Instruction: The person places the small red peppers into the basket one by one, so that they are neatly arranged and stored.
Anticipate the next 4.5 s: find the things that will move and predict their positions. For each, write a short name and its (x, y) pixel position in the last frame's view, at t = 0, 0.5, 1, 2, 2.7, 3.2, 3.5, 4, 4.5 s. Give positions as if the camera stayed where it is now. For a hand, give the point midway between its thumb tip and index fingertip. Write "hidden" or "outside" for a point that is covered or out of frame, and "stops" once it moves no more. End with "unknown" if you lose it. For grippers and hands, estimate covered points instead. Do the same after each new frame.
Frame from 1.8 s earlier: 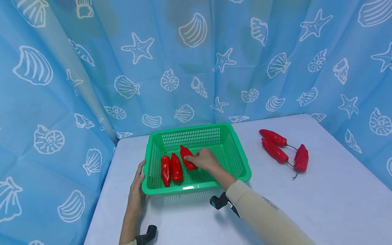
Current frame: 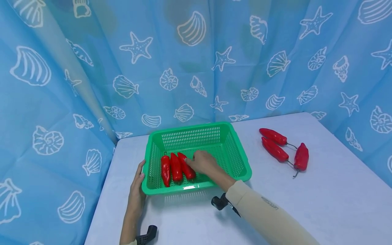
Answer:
small red pepper: (301, 157) (301, 157) (301, 157) (301, 157) (307, 156) (310, 157) (308, 157) (308, 157) (307, 154)
right hand: (194, 163) (200, 159) (232, 149) (284, 153) (310, 156) (310, 161) (309, 162) (309, 162) (307, 159)

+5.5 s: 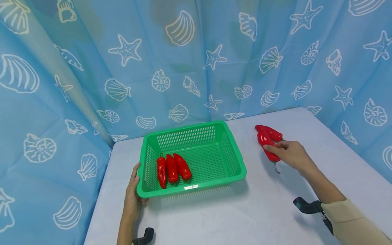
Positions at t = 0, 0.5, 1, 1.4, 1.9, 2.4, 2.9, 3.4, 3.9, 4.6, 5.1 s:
small red pepper: (269, 146) (251, 143) (229, 144) (215, 146) (204, 151) (196, 155) (194, 157) (194, 161) (193, 162) stops
right hand: (272, 148) (254, 146) (233, 149) (219, 149) (208, 154) (201, 158) (199, 159) (199, 163) (199, 165) (200, 158) (212, 154)

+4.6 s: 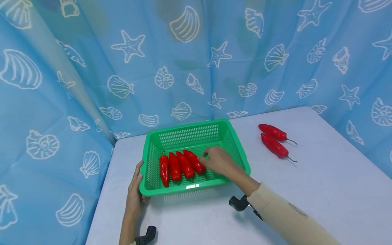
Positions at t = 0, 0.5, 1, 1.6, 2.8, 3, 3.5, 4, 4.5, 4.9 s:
small red pepper: (274, 146) (274, 146) (274, 146) (274, 146) (276, 146) (275, 146) (273, 144) (269, 144) (260, 144) (247, 144)
right hand: (204, 157) (215, 153) (238, 145) (263, 145) (279, 147) (279, 147) (276, 147) (270, 146) (260, 146) (248, 145)

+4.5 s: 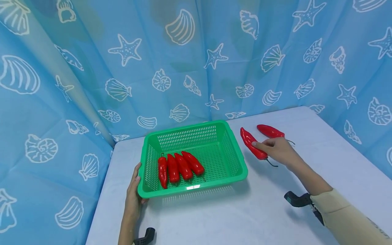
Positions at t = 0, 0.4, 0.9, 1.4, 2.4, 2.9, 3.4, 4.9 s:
small red pepper: (253, 144) (240, 144) (225, 145) (214, 148) (204, 151) (202, 154) (202, 157) (205, 165)
right hand: (257, 147) (245, 146) (231, 148) (219, 149) (209, 153) (209, 157) (210, 159) (211, 166)

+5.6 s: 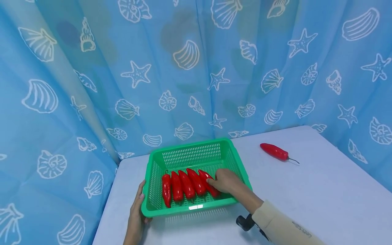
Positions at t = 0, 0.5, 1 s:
right hand: (214, 182) (214, 175) (224, 169)

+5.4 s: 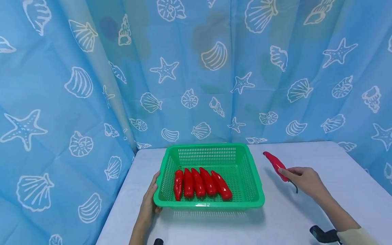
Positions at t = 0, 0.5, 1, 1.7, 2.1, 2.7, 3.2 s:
small red pepper: (277, 166) (270, 165) (259, 167) (241, 169) (239, 168) (229, 169) (230, 172)
right hand: (283, 170) (276, 169) (265, 171) (246, 173) (243, 173) (233, 177) (234, 180)

